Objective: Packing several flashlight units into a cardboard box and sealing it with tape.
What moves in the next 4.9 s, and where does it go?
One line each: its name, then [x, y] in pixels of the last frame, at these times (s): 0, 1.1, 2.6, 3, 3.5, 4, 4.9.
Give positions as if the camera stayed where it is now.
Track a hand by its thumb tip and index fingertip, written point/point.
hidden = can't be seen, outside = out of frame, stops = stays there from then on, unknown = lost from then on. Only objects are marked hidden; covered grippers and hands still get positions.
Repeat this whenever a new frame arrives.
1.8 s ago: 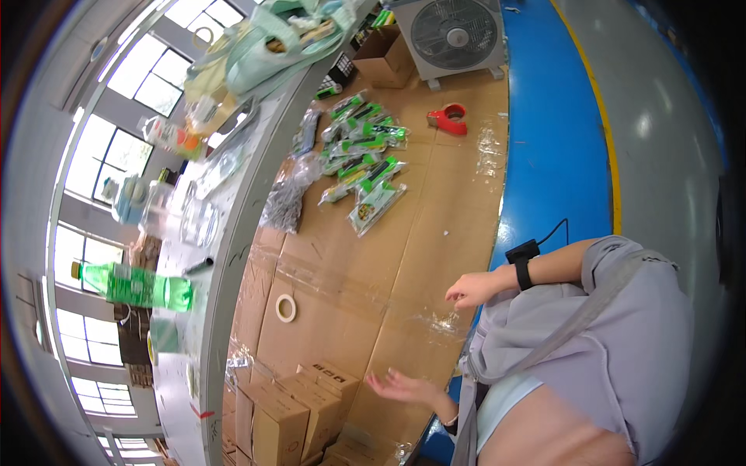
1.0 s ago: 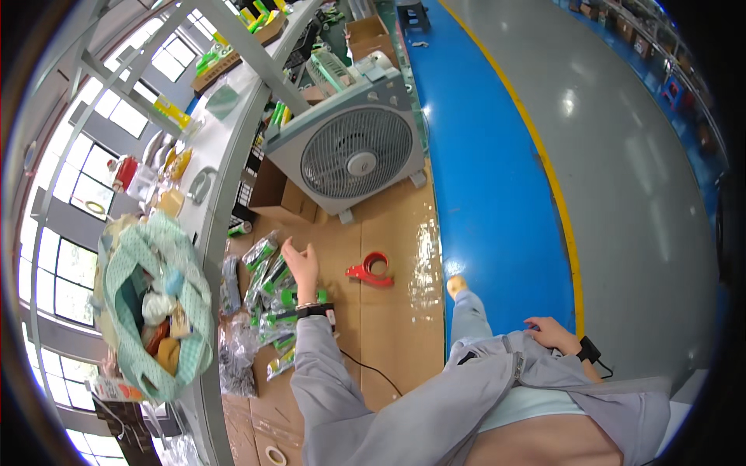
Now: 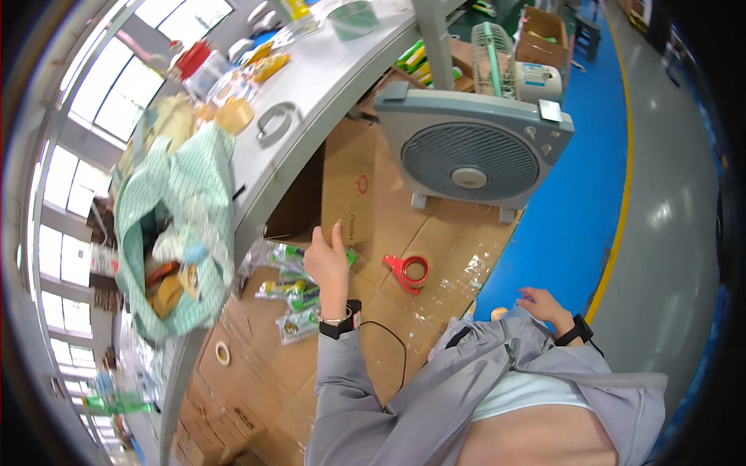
open cardboard box: [326, 189] [349, 419] [326, 379] [331, 378] [333, 400] [309, 436] [306, 433]
left hand: [338, 224]/[329, 237] [407, 424]/[405, 427] [322, 443]/[314, 442] [320, 439]/[315, 435] [335, 426]/[317, 437] outside outside
right hand: [518, 303]/[520, 293] [481, 343]/[472, 335] [467, 325]/[472, 322] [431, 345]/[435, 340] [394, 388]/[393, 383] [390, 401]/[379, 391] [330, 324]/[322, 311]

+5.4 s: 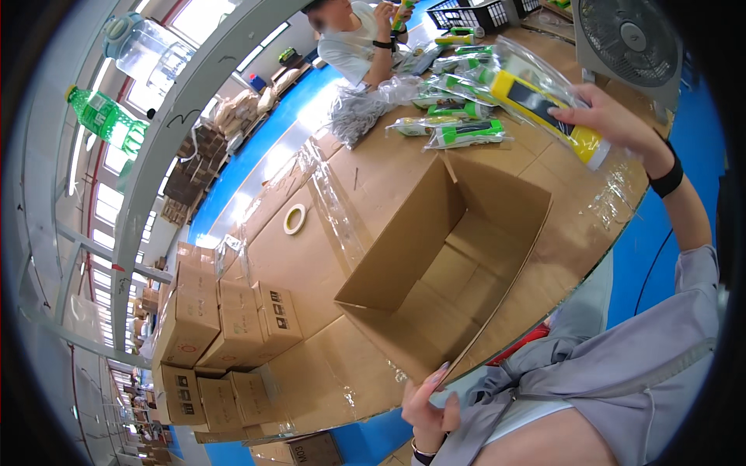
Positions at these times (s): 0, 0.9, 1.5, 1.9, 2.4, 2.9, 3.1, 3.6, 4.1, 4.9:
open cardboard box: [443, 268] [435, 252] [475, 263] [502, 259] [502, 265] [486, 283] [494, 273] [484, 275] stops
bagged green and yellow flashlight: [548, 107] [419, 303] [438, 323] [480, 332] [476, 329] [445, 324] [436, 311] stops
bagged green and yellow flashlight: [469, 134] [469, 134] [469, 134] [469, 134] [469, 134] [469, 134] [469, 134] [457, 138] [481, 127] [563, 142]
left hand: [443, 395]/[417, 384] [465, 386]/[431, 393] [482, 361]/[440, 317] [491, 361]/[463, 332] [484, 361]/[445, 319] [467, 398]/[385, 357] [472, 372]/[420, 347] [453, 403]/[405, 387] [417, 383]/[362, 363] [403, 387]/[381, 363]
right hand: [554, 121]/[553, 118] [429, 313]/[454, 301] [474, 340]/[465, 318] [456, 330]/[458, 312] [466, 327]/[469, 306] [424, 330]/[433, 315] [371, 183]/[379, 183] [469, 158]/[463, 122] [480, 121]/[479, 129] [560, 140]/[542, 118]

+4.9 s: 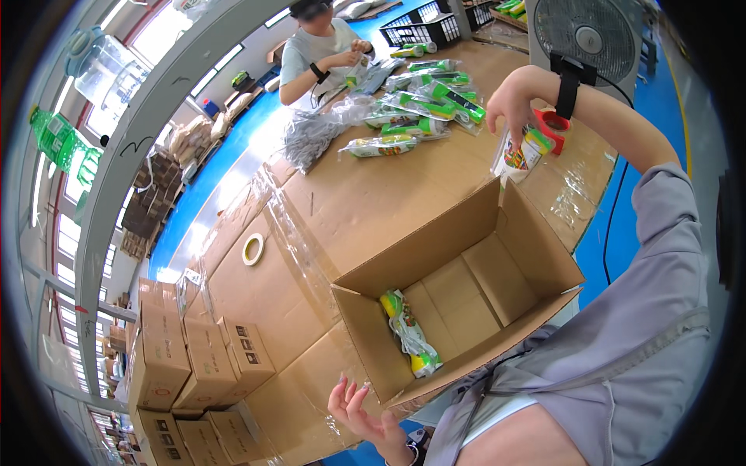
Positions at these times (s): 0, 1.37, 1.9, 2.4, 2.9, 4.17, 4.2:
open cardboard box: [457, 294] [451, 292] [439, 310] [434, 306] [421, 290] [450, 292] [449, 291]
bagged green and yellow flashlight: [523, 150] [481, 175] [482, 119] [499, 277] [445, 302] [436, 329] [436, 329]
left hand: [391, 411]/[363, 389] [401, 407]/[327, 381] [437, 392]/[372, 361] [495, 379]/[425, 354] [500, 352]/[429, 354] [401, 376]/[378, 392] [409, 377]/[380, 392]
right hand: [521, 149]/[501, 129] [498, 177]/[496, 171] [482, 138]/[484, 130] [489, 301]/[502, 255] [432, 317]/[448, 297] [396, 154]/[383, 128] [394, 160]/[382, 133]

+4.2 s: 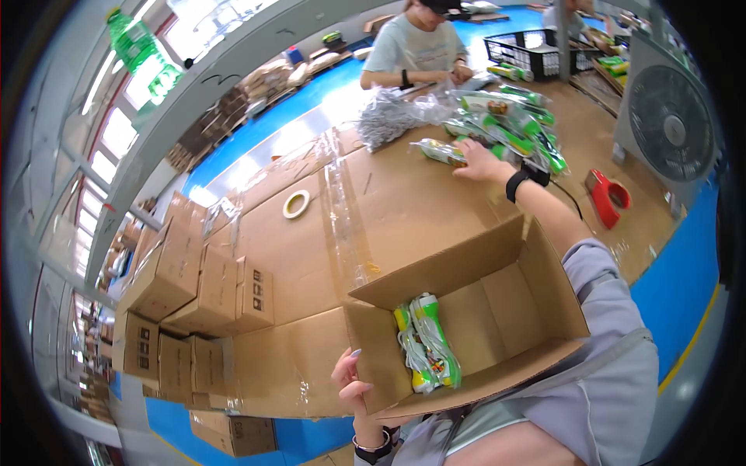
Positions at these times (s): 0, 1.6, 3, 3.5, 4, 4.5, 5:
open cardboard box: [466, 319] [504, 300] [452, 343] stops
bagged green and yellow flashlight: [446, 153] [565, 215] [283, 316] [320, 301] [327, 316] [330, 318] [331, 326]
left hand: [396, 380]/[365, 384] [431, 368]/[385, 339] [313, 346]/[250, 295] [337, 331]/[279, 285] [311, 353]/[242, 309] [325, 344]/[257, 302] [338, 350]/[264, 319]
right hand: [457, 172]/[455, 142] [550, 210]/[546, 213] [341, 272]/[321, 249] [382, 324]/[376, 246] [381, 333]/[385, 238] [387, 357]/[370, 288] [368, 344]/[360, 301]

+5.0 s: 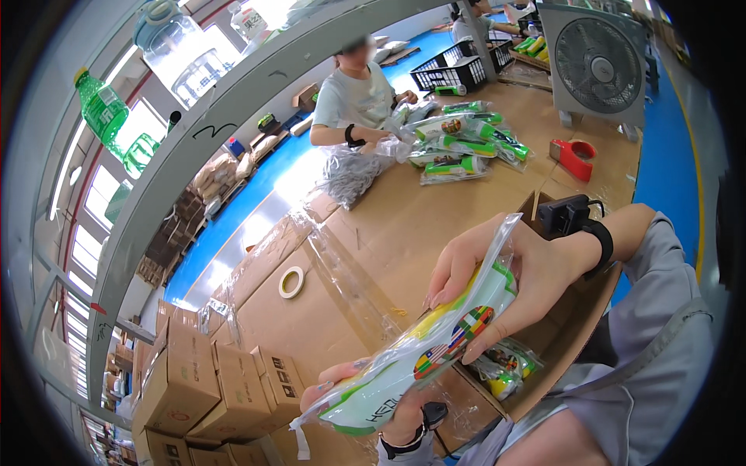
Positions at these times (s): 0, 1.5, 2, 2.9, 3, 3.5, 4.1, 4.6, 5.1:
open cardboard box: [525, 324] [521, 311] [515, 298] [516, 330] [510, 331] [504, 320] [502, 321] [489, 344] [489, 344]
bagged green and yellow flashlight: [417, 349] [534, 287] [516, 311] [501, 349] stops
bagged green and yellow flashlight: [455, 170] [455, 170] [455, 170] [455, 170] [455, 170] [449, 172] [449, 186] [373, 320] [364, 323]
left hand: [425, 380]/[324, 385] [434, 321]/[437, 315] [433, 331]/[426, 321] [399, 320]/[405, 321] [393, 325]/[396, 325] [397, 323]/[398, 323] [401, 311]/[400, 304] [393, 336]/[339, 304] [371, 347]/[314, 318]
right hand: [469, 343]/[445, 303] [523, 303]/[528, 281] [535, 329]/[504, 311] [470, 303]/[432, 309] [403, 187]/[384, 190] [465, 183]/[457, 164] [461, 174]/[454, 181] [412, 301]/[381, 286] [422, 336]/[373, 278]

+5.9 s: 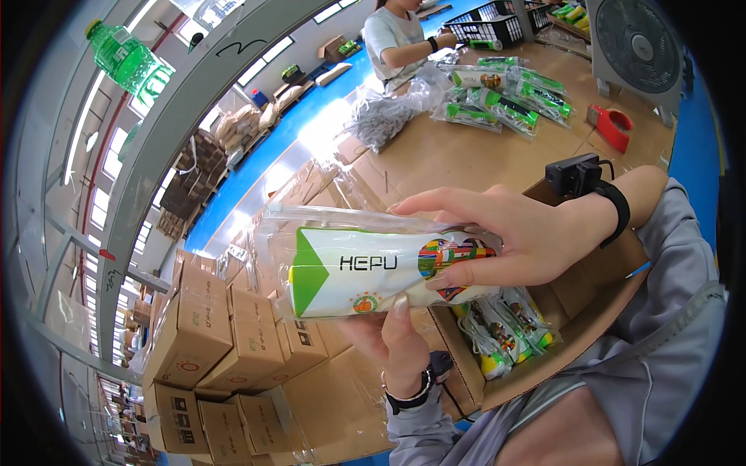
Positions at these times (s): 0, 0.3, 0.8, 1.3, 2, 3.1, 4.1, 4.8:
open cardboard box: [527, 297] [527, 297] [527, 297] [527, 297] [532, 285] [531, 265] [495, 286] [522, 285]
bagged green and yellow flashlight: [390, 264] [390, 277] [383, 292] [436, 282] [560, 252] [536, 268] [512, 276] [512, 276]
bagged green and yellow flashlight: [511, 112] [511, 112] [511, 112] [511, 112] [511, 112] [511, 112] [512, 107] [568, 230]
left hand: [400, 299]/[331, 267] [369, 298]/[316, 275] [372, 293]/[316, 286] [410, 330]/[365, 236] [433, 279]/[428, 302] [428, 278]/[425, 300] [389, 276]/[386, 275] [416, 289]/[414, 293]
right hand: [449, 283]/[403, 209] [452, 318]/[405, 237] [448, 302]/[397, 210] [482, 315]/[422, 226] [547, 256]/[562, 235] [561, 301]/[528, 271] [519, 113]/[518, 103] [602, 231]/[575, 217]

